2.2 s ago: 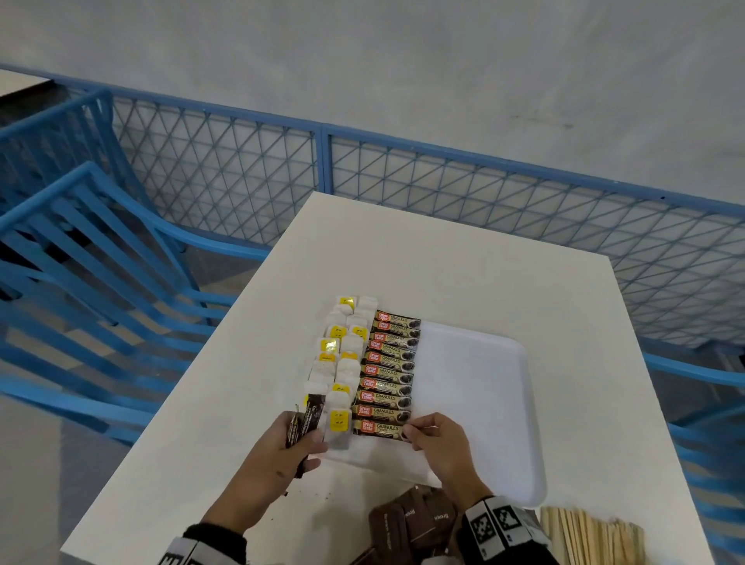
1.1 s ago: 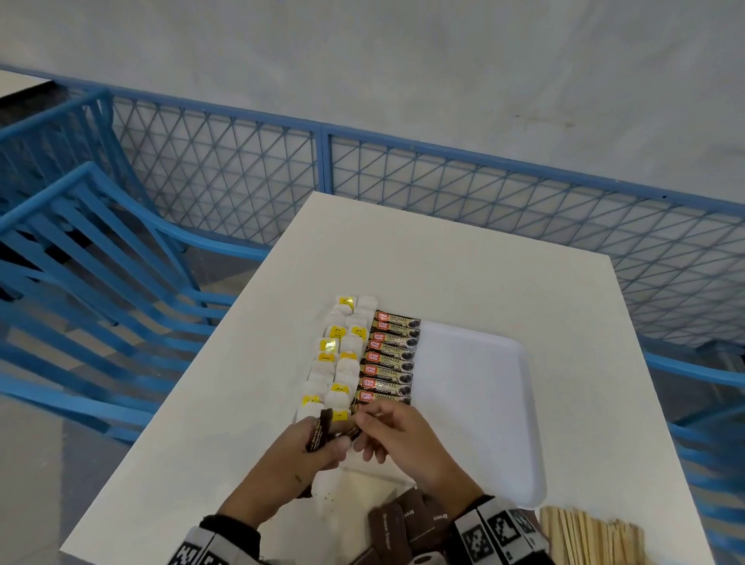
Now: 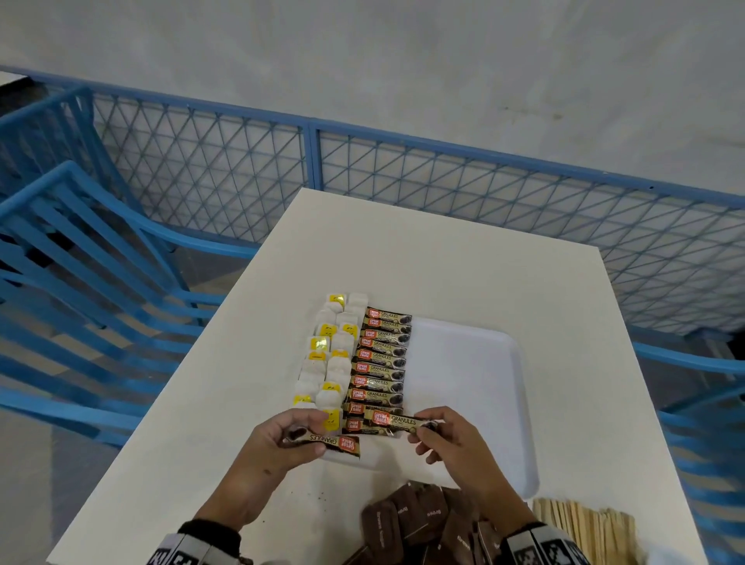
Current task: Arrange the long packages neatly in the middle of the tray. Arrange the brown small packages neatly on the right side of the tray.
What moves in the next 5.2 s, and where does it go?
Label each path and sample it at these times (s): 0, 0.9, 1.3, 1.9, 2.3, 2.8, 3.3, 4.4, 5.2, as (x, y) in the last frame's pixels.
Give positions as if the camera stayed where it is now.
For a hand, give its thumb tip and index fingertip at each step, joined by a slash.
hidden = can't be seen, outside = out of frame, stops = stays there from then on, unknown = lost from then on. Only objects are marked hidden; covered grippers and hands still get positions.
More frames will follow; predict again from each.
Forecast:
long black coffee sachet: (397, 422) (368, 439) (369, 448) (371, 462) stops
long black coffee sachet: (326, 440) (338, 450) (376, 422) (363, 444) (360, 443) (397, 459) stops
bunch of brown sugar packets: hidden hidden hidden hidden hidden hidden (364, 494) (443, 480) (360, 472)
left hand: (329, 456)/(328, 425) (338, 458)/(342, 444) (377, 457)/(362, 439) (359, 474)/(366, 479) (378, 526)/(372, 500) (384, 531)/(374, 516) (363, 487)/(371, 479) (471, 491)/(476, 452) (390, 466)/(385, 447)
right hand: (421, 432)/(413, 421) (386, 435)/(394, 422) (372, 426)/(375, 434) (365, 445)/(363, 432) (367, 456)/(366, 448) (435, 456)/(434, 459) outside/(471, 517) (452, 461)/(459, 457) outside/(420, 512)

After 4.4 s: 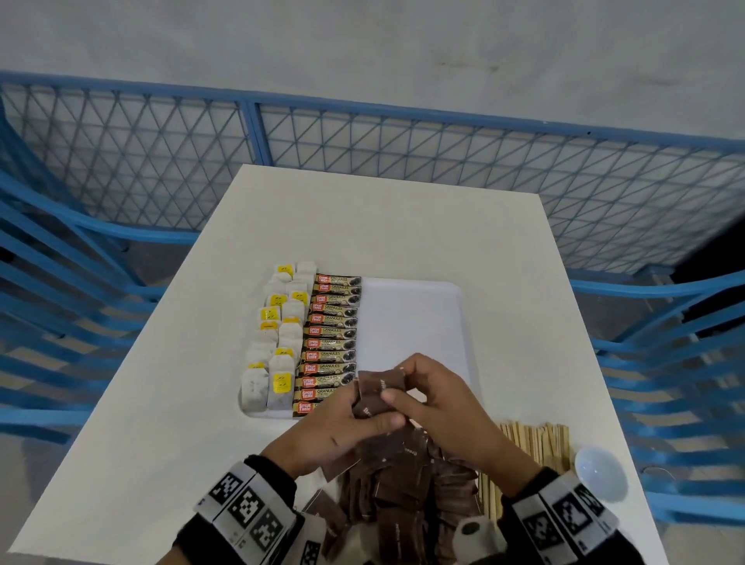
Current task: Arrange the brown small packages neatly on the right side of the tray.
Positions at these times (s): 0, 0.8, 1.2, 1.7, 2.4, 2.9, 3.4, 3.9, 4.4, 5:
bunch of brown sugar packets: (378, 410) (306, 418) (312, 417) (330, 389) (322, 385) (331, 379) (322, 374) (323, 377) (329, 370) (281, 349)
brown sugar packet: hidden hidden hidden hidden hidden hidden hidden hidden (364, 334) (388, 279)
left hand: (403, 415)/(409, 383) (332, 408)/(331, 394) (319, 391)/(332, 392) (335, 366)/(360, 375) (345, 343)/(357, 343) (330, 335)/(358, 350) (335, 361)/(350, 349) (335, 382)/(346, 359) (335, 366)/(346, 346) (284, 336)/(294, 320)
right hand: (385, 392)/(391, 388) (399, 500)/(376, 450) (392, 476)/(378, 469) (363, 386)/(346, 353) (309, 408)/(325, 377) (352, 359)/(345, 357) (358, 349)/(357, 342) (376, 339)/(384, 309) (361, 347)/(360, 348) (391, 284)/(394, 281)

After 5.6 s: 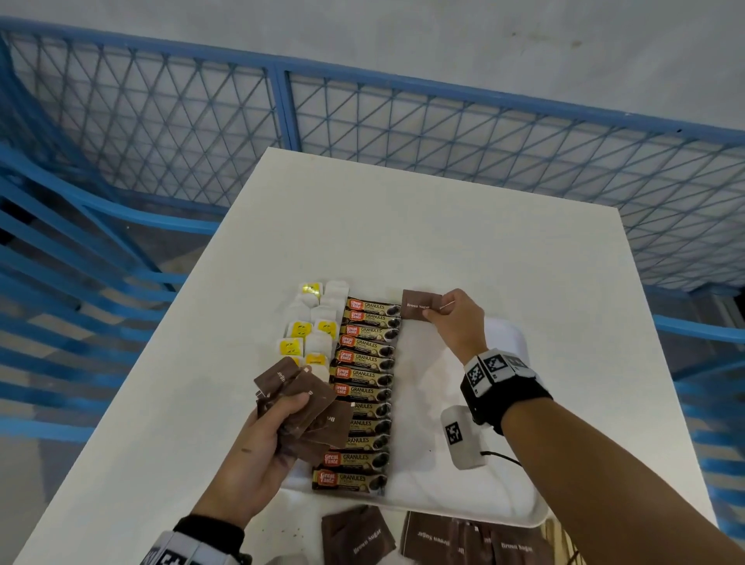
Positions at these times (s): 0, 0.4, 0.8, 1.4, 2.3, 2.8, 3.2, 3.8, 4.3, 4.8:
bunch of brown sugar packets: (304, 412) (315, 412) (327, 426) (320, 433) (308, 418) (315, 415) (324, 413) (333, 430) (333, 429) (324, 410)
brown sugar packet: hidden hidden (344, 406) (378, 369) (466, 316) (458, 311) stops
brown sugar packet: hidden hidden hidden hidden hidden hidden hidden (351, 404) (389, 405) (416, 322)
brown sugar packet: hidden hidden hidden hidden hidden hidden hidden hidden (348, 412) (330, 394)
left hand: (308, 396)/(322, 371) (318, 395)/(331, 373) (331, 398)/(349, 384) (335, 418)/(340, 385) (317, 403)/(322, 377) (326, 402)/(331, 377) (334, 397)/(338, 371) (343, 413)/(352, 389) (345, 430)/(352, 387) (343, 407)/(341, 366)
right hand: (427, 311)/(439, 305) (418, 312)/(430, 312) (335, 408)/(349, 402) (390, 368)/(383, 362) (474, 323)/(475, 315) (466, 313)/(475, 299) (462, 316)/(468, 302) (352, 405)/(361, 402) (370, 400)/(371, 391) (427, 332)/(430, 329)

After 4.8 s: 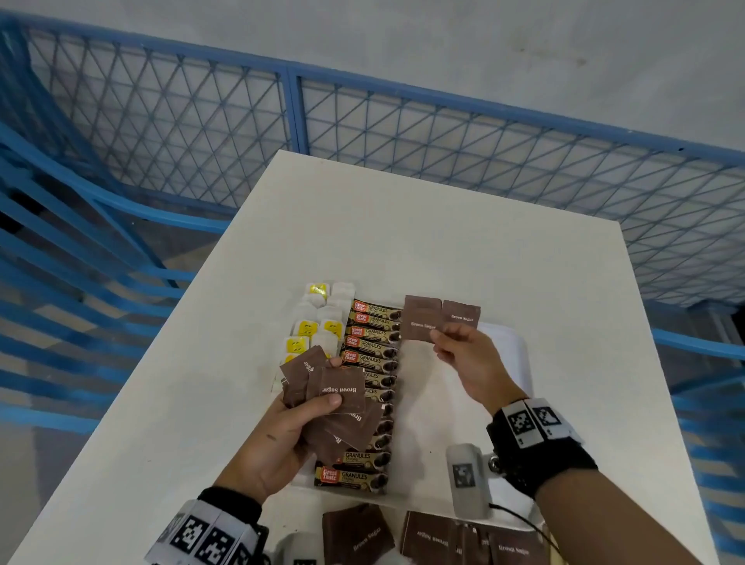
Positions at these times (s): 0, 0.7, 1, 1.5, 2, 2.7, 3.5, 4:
bunch of brown sugar packets: (331, 407) (332, 405) (337, 409) (337, 427) (335, 424) (332, 414) (334, 423) (323, 424)
brown sugar packet: (341, 389) (342, 386) (346, 393) (377, 377) (447, 356) (457, 324) stops
left hand: (351, 404)/(348, 365) (349, 398)/(348, 362) (346, 401)/(353, 375) (355, 416)/(359, 391) (348, 411)/(354, 385) (347, 402)/(357, 389) (347, 402)/(353, 376) (344, 407)/(348, 384)
right hand: (431, 335)/(435, 332) (431, 322)/(446, 319) (391, 334)/(394, 350) (395, 372)/(392, 367) (455, 362)/(469, 355) (467, 326)/(476, 322) (361, 412)/(368, 408) (366, 435)/(361, 419)

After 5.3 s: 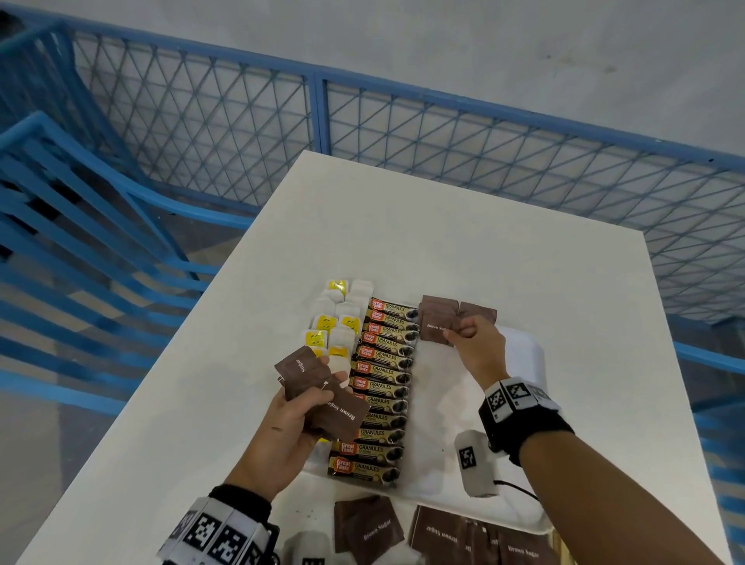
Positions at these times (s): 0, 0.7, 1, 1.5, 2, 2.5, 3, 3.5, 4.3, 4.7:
bunch of brown sugar packets: (321, 395) (325, 390) (326, 401) (361, 418) (355, 415) (352, 404) (357, 397) (352, 401) (329, 402) (331, 398)
brown sugar packet: (342, 415) (358, 411) (380, 400) (413, 411) (462, 364) (477, 332) (474, 331) (483, 335) stops
brown sugar packet: hidden hidden hidden hidden hidden hidden hidden (385, 402) (436, 339) (437, 333)
left hand: (331, 390)/(336, 357) (348, 386)/(349, 361) (362, 398)/(354, 370) (393, 427)/(399, 407) (374, 414)/(386, 390) (371, 411)/(381, 391) (376, 400)/(384, 378) (376, 403)/(384, 383) (348, 412)/(361, 389) (354, 404)/(362, 381)
right hand: (446, 331)/(457, 328) (362, 387)/(370, 403) (381, 394)/(384, 394) (407, 412)/(402, 402) (468, 371)/(469, 367) (484, 339)/(487, 338) (481, 335)/(498, 335) (384, 403)/(389, 406) (446, 346)/(454, 342) (446, 338)/(459, 328)

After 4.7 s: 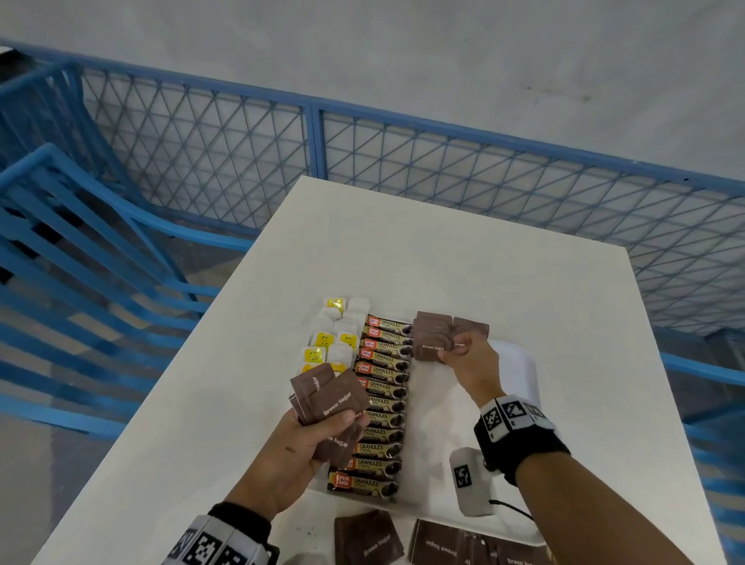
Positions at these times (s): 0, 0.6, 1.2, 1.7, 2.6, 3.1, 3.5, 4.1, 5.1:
bunch of brown sugar packets: (331, 411) (342, 416) (347, 429) (348, 415) (350, 413) (336, 414) (332, 415) (338, 410) (347, 430)
brown sugar packet: (338, 400) (352, 403) (402, 392) (469, 354) stops
brown sugar packet: hidden hidden hidden (362, 438) (370, 432) (379, 425) (438, 377) (430, 355) (431, 355)
brown sugar packet: hidden hidden (341, 401) (345, 392) (351, 387) (344, 396) (338, 400) (348, 396) (422, 385)
left hand: (352, 416)/(360, 394) (366, 423)/(371, 401) (356, 431)/(372, 412) (356, 420)/(363, 398) (365, 417)/(370, 395) (350, 412)/(361, 397) (339, 415)/(355, 409) (348, 415)/(359, 412) (349, 420)/(372, 420)
right hand: (440, 352)/(453, 343) (397, 360)/(393, 381) (416, 405)/(411, 400) (477, 363)/(477, 359) (425, 364)/(427, 370) (386, 428)/(389, 426) (440, 388)/(439, 375) (435, 360)/(449, 356) (437, 394)/(426, 388)

